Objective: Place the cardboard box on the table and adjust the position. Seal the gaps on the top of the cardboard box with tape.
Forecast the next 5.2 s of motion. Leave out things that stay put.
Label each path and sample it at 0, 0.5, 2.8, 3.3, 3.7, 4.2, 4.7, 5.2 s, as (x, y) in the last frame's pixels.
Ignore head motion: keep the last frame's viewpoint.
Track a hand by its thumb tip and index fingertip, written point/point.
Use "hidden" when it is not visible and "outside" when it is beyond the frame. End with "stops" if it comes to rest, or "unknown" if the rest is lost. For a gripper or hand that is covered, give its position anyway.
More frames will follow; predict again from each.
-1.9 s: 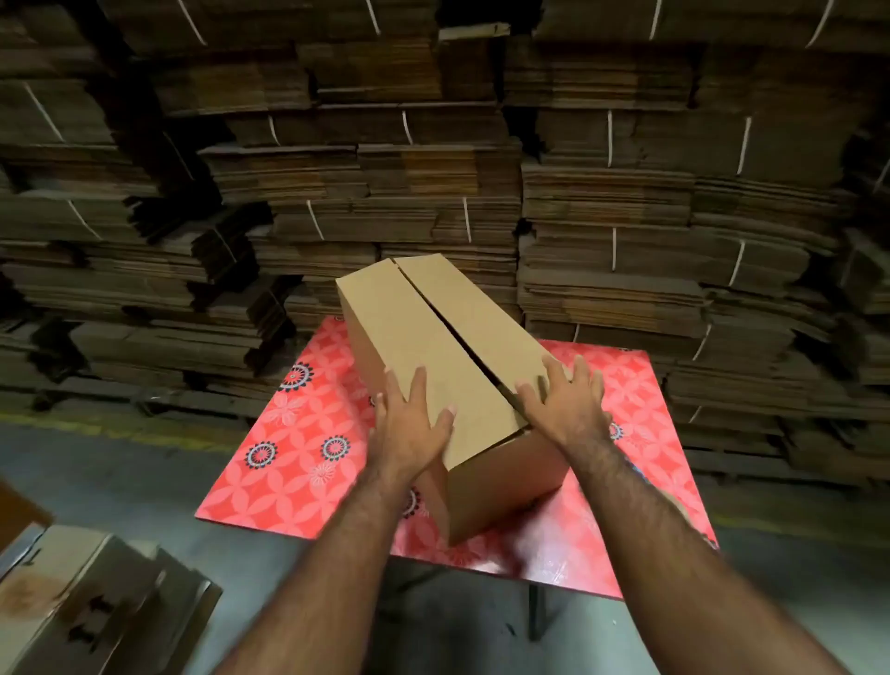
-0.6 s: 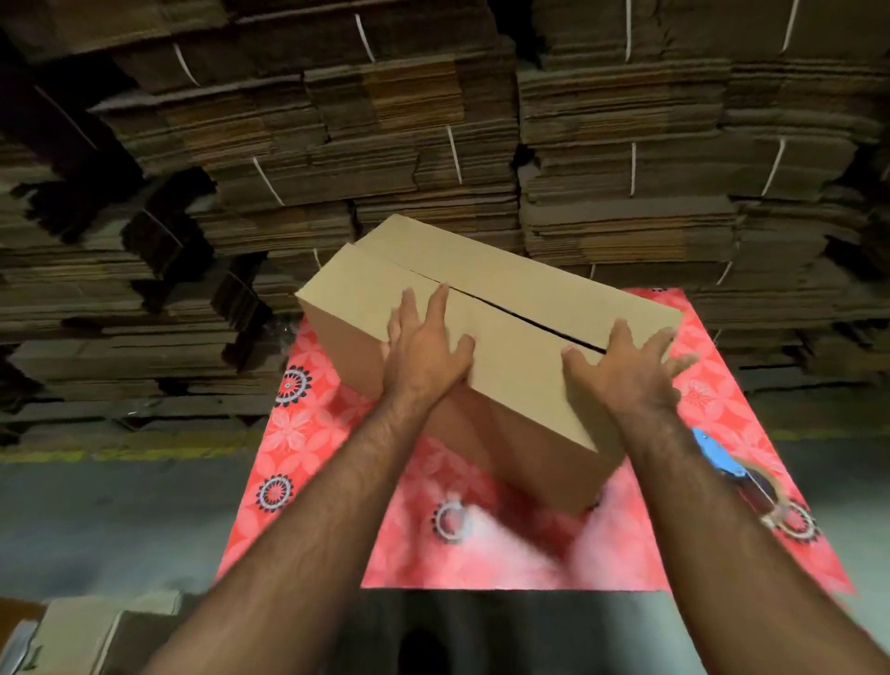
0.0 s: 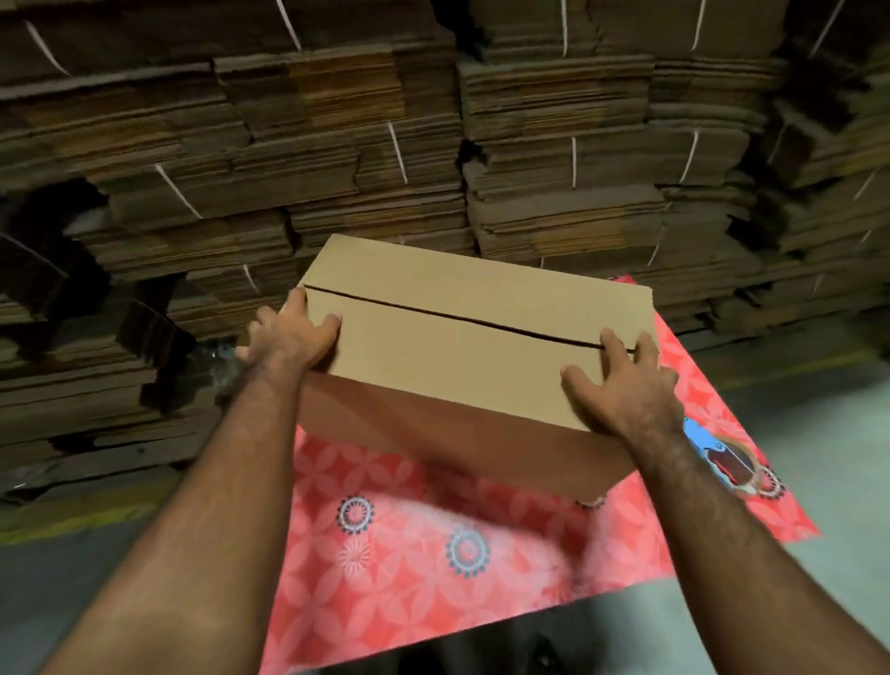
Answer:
plain brown cardboard box: (470, 355) (477, 383) (496, 386) stops
blue tape dispenser with tape roll: (723, 457) hidden (727, 451) (780, 382) (723, 255) (389, 349) (351, 298) (422, 274)
left hand: (337, 315)/(300, 298) (346, 402)/(286, 395) (768, 504)/(759, 498) (807, 417)/(816, 405) (646, 204)/(656, 244) (353, 340)/(366, 337) (301, 301)/(305, 296) (351, 263)/(356, 273)
right hand: (571, 370)/(608, 334) (572, 334)/(596, 313) (715, 455)/(708, 453) (796, 404)/(784, 362) (717, 308)/(736, 239) (404, 397)/(389, 324) (362, 328)/(352, 265) (429, 297)/(417, 245)

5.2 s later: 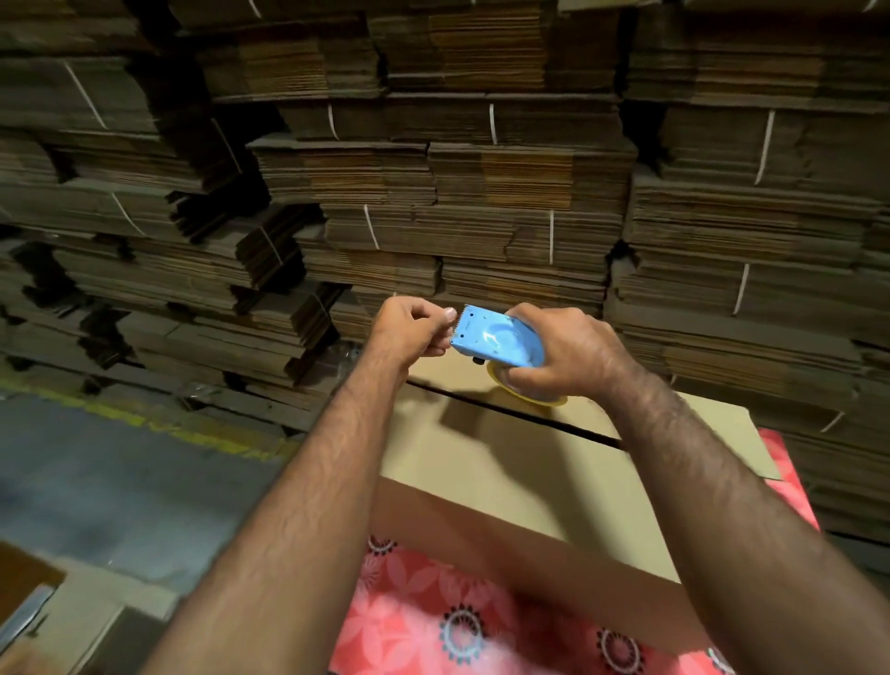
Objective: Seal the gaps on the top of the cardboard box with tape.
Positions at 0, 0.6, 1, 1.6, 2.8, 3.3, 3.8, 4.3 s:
plain brown cardboard box: (570, 487) (570, 487) (570, 487) (570, 487) (570, 487) (570, 487) (570, 487) (532, 480)
blue tape dispenser with tape roll: (503, 345) (475, 350) (466, 347) (464, 374) (463, 390) (458, 390) (435, 395) (462, 400)
left hand: (450, 316)/(449, 326) (420, 337)/(420, 341) (373, 319)/(368, 324) (340, 344)/(338, 349) (377, 392)/(379, 389) (396, 365)/(376, 372) (370, 368)/(355, 364) (418, 438)/(391, 371)
right hand: (498, 366)/(508, 319) (474, 368)/(474, 326) (460, 364)/(462, 325) (455, 390)/(467, 359) (454, 402)/(456, 373) (443, 407)/(439, 360) (412, 395)/(417, 361) (459, 407)/(436, 358)

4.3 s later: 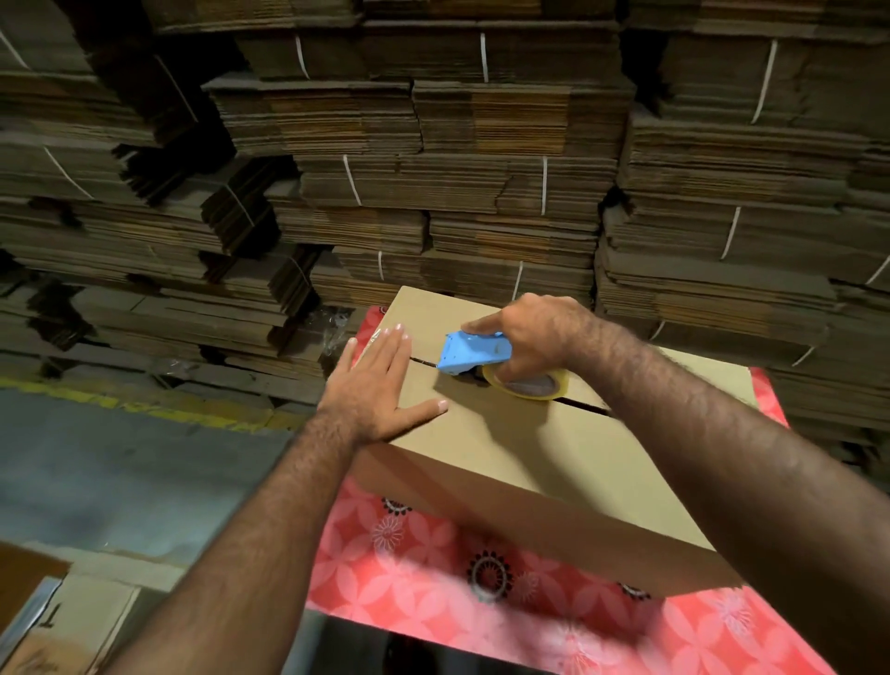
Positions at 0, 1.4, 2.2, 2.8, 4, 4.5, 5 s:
plain brown cardboard box: (556, 431) (535, 427) (548, 434) (522, 406) (539, 407) stops
blue tape dispenser with tape roll: (488, 358) (701, 418) (734, 442) (686, 413) (838, 457) (875, 473) (849, 481)
left hand: (444, 400)/(404, 332) (462, 395)/(431, 345) (591, 453)/(537, 379) (580, 498)/(558, 377) (757, 561)/(707, 406) (716, 542)/(693, 406) (784, 501)/(720, 400)
right hand: (487, 365)/(457, 316) (668, 417)/(631, 357) (703, 431)/(657, 382) (654, 411)/(628, 364) (792, 454)/(755, 389) (832, 469)/(797, 404) (811, 480)/(779, 416)

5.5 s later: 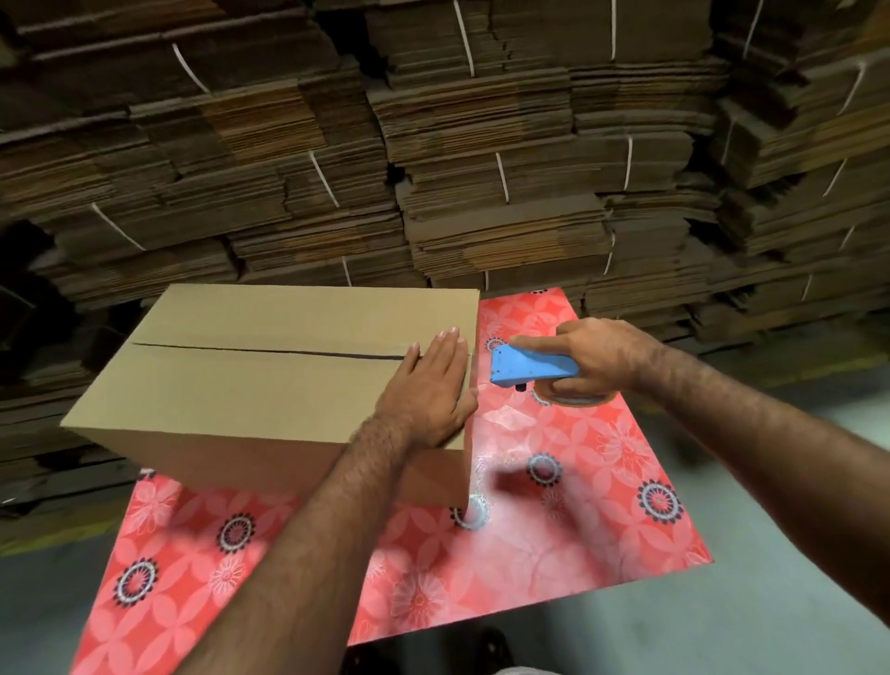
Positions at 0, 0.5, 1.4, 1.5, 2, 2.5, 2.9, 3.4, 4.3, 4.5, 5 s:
blue tape dispenser with tape roll: (542, 369) (514, 375) (563, 441) (562, 443) (556, 459) stops
left hand: (472, 386)/(461, 338) (473, 357)/(458, 320) (482, 379)/(449, 324) (483, 377)/(450, 323) (461, 388)/(446, 343) (333, 413)/(322, 368) (360, 415)/(360, 368) (332, 413)/(338, 366) (216, 426)/(230, 377) stops
right hand: (541, 380)/(513, 329) (508, 386)/(485, 340) (533, 435)/(549, 438) (527, 435)/(546, 442) (528, 343)/(521, 332) (412, 390)/(427, 349) (457, 374)/(484, 362) (360, 411)/(377, 363) (349, 399)/(376, 355) (400, 389)/(431, 345) (346, 404)/(395, 363)

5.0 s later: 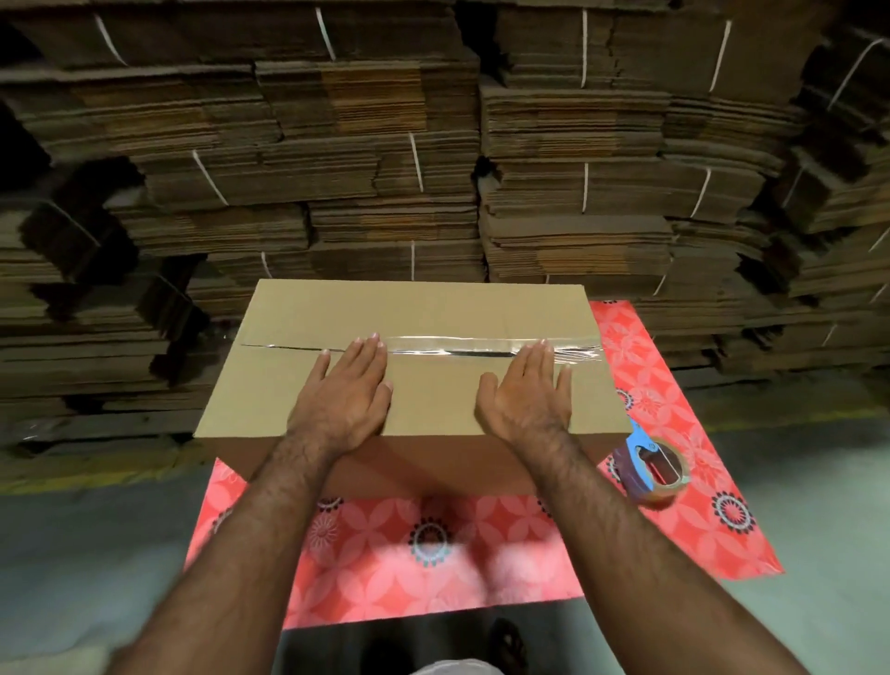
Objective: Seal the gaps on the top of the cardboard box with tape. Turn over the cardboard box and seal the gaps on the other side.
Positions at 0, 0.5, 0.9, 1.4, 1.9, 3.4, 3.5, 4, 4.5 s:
plain brown cardboard box: (417, 380) (417, 380) (417, 380) (417, 380) (417, 380) (455, 348) (457, 347) (455, 352) (462, 374)
blue tape dispenser with tape roll: (649, 463) (649, 463) (649, 463) (649, 463) (649, 463) (649, 463) (649, 463) (649, 463) (633, 437)
left hand: (385, 380)/(381, 338) (366, 377)/(364, 336) (230, 358)/(213, 324) (234, 358)/(234, 322) (239, 359)/(238, 324) (399, 330)/(358, 301) (399, 325)/(369, 292) (412, 399)/(388, 356) (416, 392)/(396, 373)
right hand: (492, 378)/(532, 347) (396, 388)/(401, 342) (335, 374)/(352, 326) (381, 366)/(395, 326) (537, 366)/(561, 329) (496, 324)/(509, 289) (501, 333)/(520, 302) (511, 412)/(530, 372) (620, 435)/(642, 431)

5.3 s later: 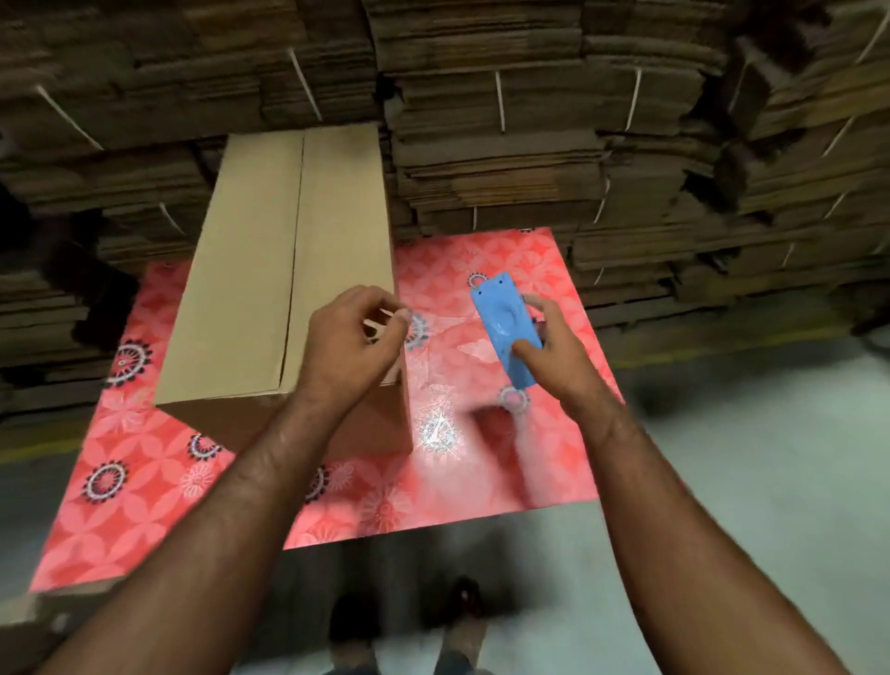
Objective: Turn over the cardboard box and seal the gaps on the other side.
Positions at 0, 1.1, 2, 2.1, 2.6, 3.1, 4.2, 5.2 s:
blue tape dispenser with tape roll: (509, 331) (80, 234) (66, 292) (75, 300) (257, 355) (263, 374) (246, 385) (234, 385)
left hand: (404, 314)/(405, 317) (120, 221)/(124, 215) (32, 257)/(37, 253) (44, 276)/(48, 269) (141, 367)/(138, 369) (139, 395)/(133, 397) (156, 424)/(138, 417) (225, 401)/(234, 351)
right hand: (518, 348)/(519, 306) (134, 280)/(168, 201) (132, 329)/(117, 215) (130, 338)/(115, 225) (273, 369)/(243, 296) (270, 400)/(252, 327) (254, 410)/(245, 337) (229, 415)/(226, 342)

